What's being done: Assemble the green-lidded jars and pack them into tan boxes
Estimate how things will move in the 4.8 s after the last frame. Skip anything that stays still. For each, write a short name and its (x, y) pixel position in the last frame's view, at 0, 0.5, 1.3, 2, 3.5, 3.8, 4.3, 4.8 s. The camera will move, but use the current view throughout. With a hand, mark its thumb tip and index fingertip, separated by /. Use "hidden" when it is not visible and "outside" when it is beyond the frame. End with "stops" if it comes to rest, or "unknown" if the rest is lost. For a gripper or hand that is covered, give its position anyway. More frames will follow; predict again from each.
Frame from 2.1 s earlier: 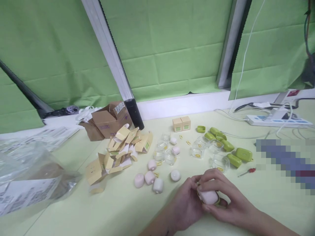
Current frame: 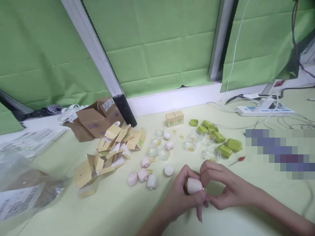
pale pink cylindrical insert: (194, 186) (192, 178) hidden hidden hidden hidden hidden hidden
green lid with yellow loop: (187, 186) (191, 177) (215, 155) (209, 163) (205, 167) (216, 141) hidden hidden
clear square jar: (211, 155) (211, 155) (211, 162) (204, 170) hidden (209, 146) hidden hidden
tan box with green label: (137, 139) (137, 139) (137, 139) (137, 139) (145, 129) (192, 155) (202, 176) (188, 164)
left hand: (208, 195)/(197, 184) (206, 189)/(192, 170) (221, 169)/(204, 145) (212, 178)/(196, 155) (148, 132)/(144, 121) (194, 152)/(182, 139) (201, 163)/(196, 156) (183, 153)/(187, 155)
right hand: (206, 193)/(207, 194) (203, 191)/(196, 173) (218, 162)/(205, 150) (213, 171)/(198, 159) (206, 172)/(197, 163) (216, 142)/(212, 133) (206, 151)/(200, 158) (210, 207)/(202, 167)

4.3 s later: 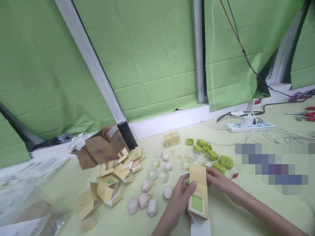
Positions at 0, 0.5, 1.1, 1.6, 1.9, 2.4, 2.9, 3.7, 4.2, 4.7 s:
tan box with green label: (198, 195) (184, 183) (190, 184) (199, 187) (200, 187) (201, 192) (203, 193) (159, 140) (160, 143) (160, 143)
green jar lid: (219, 168) (219, 168) (219, 168) (219, 168) (219, 168) (219, 168) (219, 168) (219, 168) (219, 168) (211, 174)
left hand: (195, 182)/(193, 176) (177, 172)/(183, 175) (185, 177)/(187, 176) (204, 204)/(199, 185) (204, 205)/(196, 188) (207, 206)/(192, 180) (209, 210)/(198, 184) (158, 134)/(158, 133) (158, 136)/(156, 134) (167, 178)/(166, 175)
right hand: (198, 169)/(195, 177) (210, 230)/(194, 185) (199, 201)/(195, 194) (202, 179)/(203, 184) (203, 177)/(196, 167) (196, 178)/(195, 180) (195, 176)/(193, 175) unknown

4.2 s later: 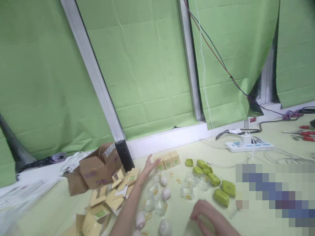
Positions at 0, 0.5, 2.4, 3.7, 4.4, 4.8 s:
green jar lid: (221, 197) (216, 206) (208, 208) stops
green jar lid: (189, 163) (189, 163) (187, 157) (193, 212) (198, 232) (195, 220)
clear square jar: (161, 206) (160, 210) (180, 227) stops
small yellow loop pin: (179, 181) (179, 181) hidden hidden (186, 230) (183, 215)
left hand: (157, 157)/(156, 154) (166, 211)/(165, 207) (192, 158)/(188, 154) (189, 217)/(191, 216) outside/(188, 231) (188, 223)/(187, 211)
right hand: (198, 219)/(193, 223) (218, 209)/(216, 206) unknown

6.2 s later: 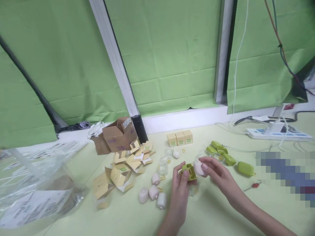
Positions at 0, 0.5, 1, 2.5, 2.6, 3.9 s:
green jar lid: (189, 172) (196, 172) (186, 169) (200, 180) (200, 181) (192, 176)
pale pink cylindrical insert: (200, 168) (206, 175) (217, 173) (195, 183) stops
left hand: (185, 170)/(185, 165) (199, 176)/(197, 166) (184, 167)/(184, 160) (189, 172)/(195, 170) (193, 175)/(197, 172) (205, 187)/(193, 170)
right hand: (203, 164)/(199, 162) (197, 174)/(201, 176) (209, 156)/(207, 172) (199, 184)/(191, 174) (199, 186)/(192, 179) (206, 187)/(194, 175)

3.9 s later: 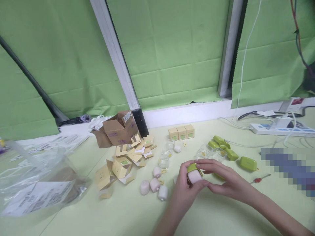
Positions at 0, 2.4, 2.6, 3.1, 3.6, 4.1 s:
green jar lid: (193, 170) (206, 216) (207, 211) (209, 196) (212, 180) hidden
clear square jar: (164, 163) (199, 221) (200, 216) (202, 203) (204, 189) hidden
tan box with green label: (136, 140) (136, 140) (136, 140) (134, 139) (162, 134) (207, 162)
left hand: (206, 181)/(194, 164) outside/(198, 203) (154, 164)/(153, 159) (137, 136)/(133, 133) (151, 146)/(151, 136) (190, 169)/(192, 158)
right hand: (207, 182)/(196, 169) (215, 222)/(195, 207) unknown

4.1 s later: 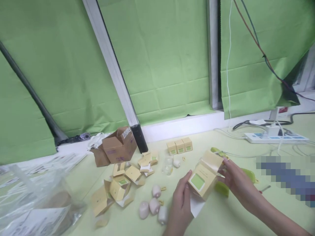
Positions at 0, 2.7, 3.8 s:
tan box with green label: (204, 177) (192, 176) (198, 183)
left hand: (189, 185)/(191, 174) (187, 186)/(183, 171) (196, 197)/(188, 175)

